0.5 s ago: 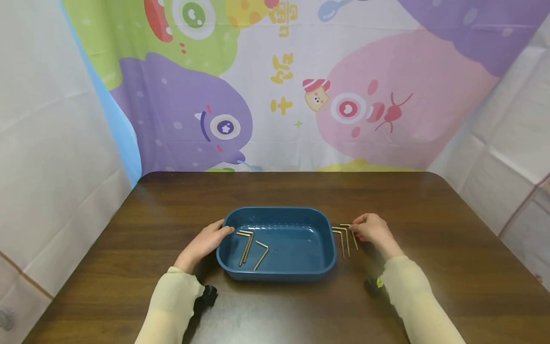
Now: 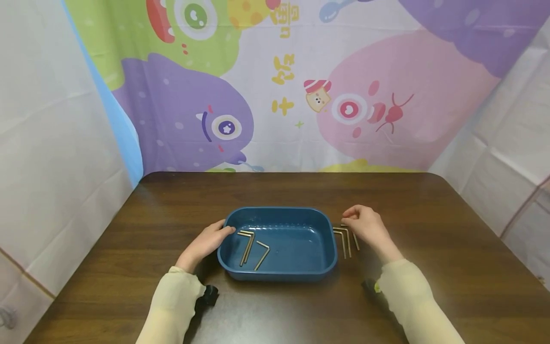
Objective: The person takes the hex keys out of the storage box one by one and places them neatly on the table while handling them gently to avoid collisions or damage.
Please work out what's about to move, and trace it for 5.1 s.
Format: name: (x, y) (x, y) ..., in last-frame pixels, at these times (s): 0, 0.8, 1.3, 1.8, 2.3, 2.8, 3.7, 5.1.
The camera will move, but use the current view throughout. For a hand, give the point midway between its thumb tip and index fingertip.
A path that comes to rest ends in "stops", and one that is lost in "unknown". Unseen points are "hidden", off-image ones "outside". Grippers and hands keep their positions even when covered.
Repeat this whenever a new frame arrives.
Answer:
right hand: (337, 215) (302, 224) (276, 233) (261, 245) (258, 247) (258, 247) (262, 249) (266, 246)

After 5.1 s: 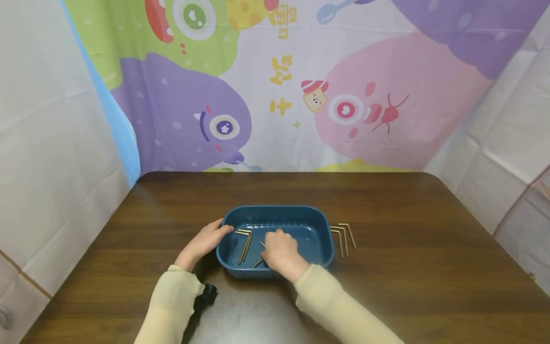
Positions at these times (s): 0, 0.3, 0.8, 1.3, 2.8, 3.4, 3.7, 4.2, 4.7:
gold L-shaped hex key: (261, 259) (262, 260) (263, 260) (263, 261) (267, 252) (281, 242) (287, 236) (308, 222) (332, 216)
right hand: (264, 245) (265, 245) (267, 247) (267, 247) (267, 242) (278, 231) (283, 225) (302, 208) (324, 202)

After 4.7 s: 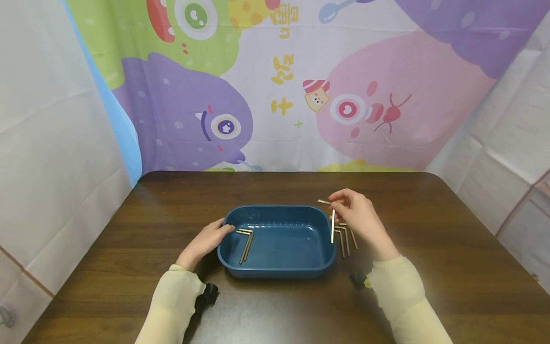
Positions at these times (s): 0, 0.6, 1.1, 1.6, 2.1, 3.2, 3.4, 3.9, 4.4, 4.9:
gold L-shaped hex key: (333, 216) (352, 224) (359, 226) (362, 229) stops
right hand: (325, 202) (341, 209) (350, 215) (354, 219) (354, 220) (351, 223) (351, 224) (351, 225) (350, 216) (342, 206)

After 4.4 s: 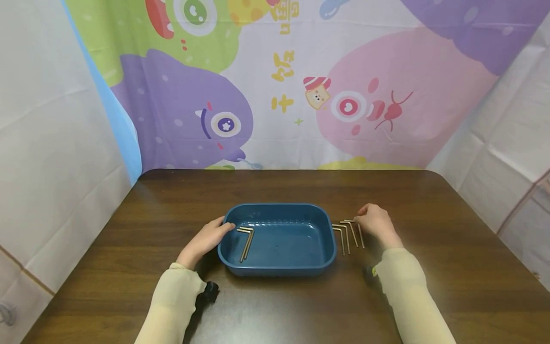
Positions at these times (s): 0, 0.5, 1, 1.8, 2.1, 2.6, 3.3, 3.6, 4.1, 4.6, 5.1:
right hand: (350, 215) (343, 204) (331, 205) (298, 214) (292, 207) (274, 203) (257, 220) (251, 225) (247, 232) stops

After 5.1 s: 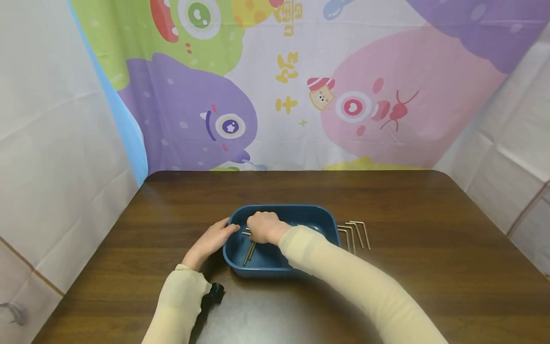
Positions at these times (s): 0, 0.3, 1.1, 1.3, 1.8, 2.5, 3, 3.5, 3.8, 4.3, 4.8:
gold L-shaped hex key: (251, 247) (251, 246) (257, 248) (257, 248) (258, 248) (266, 239) (271, 231) (281, 215) (292, 199) (321, 192) (347, 195)
right hand: (251, 233) (251, 233) (250, 234) (249, 235) (250, 234) (259, 230) (269, 221) (280, 206) (295, 192) (320, 184) (342, 187)

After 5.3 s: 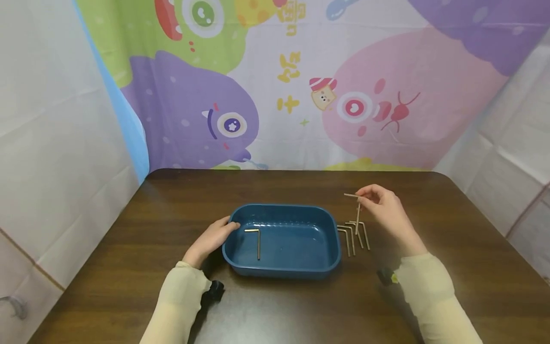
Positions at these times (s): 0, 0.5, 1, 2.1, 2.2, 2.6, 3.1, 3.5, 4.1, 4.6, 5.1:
gold L-shaped hex key: (358, 207) (366, 217) (371, 225) (373, 230) stops
right hand: (351, 195) (357, 205) (363, 213) (365, 220) (365, 221) (365, 222) (366, 224) (366, 224) (363, 216) (352, 203) (334, 191)

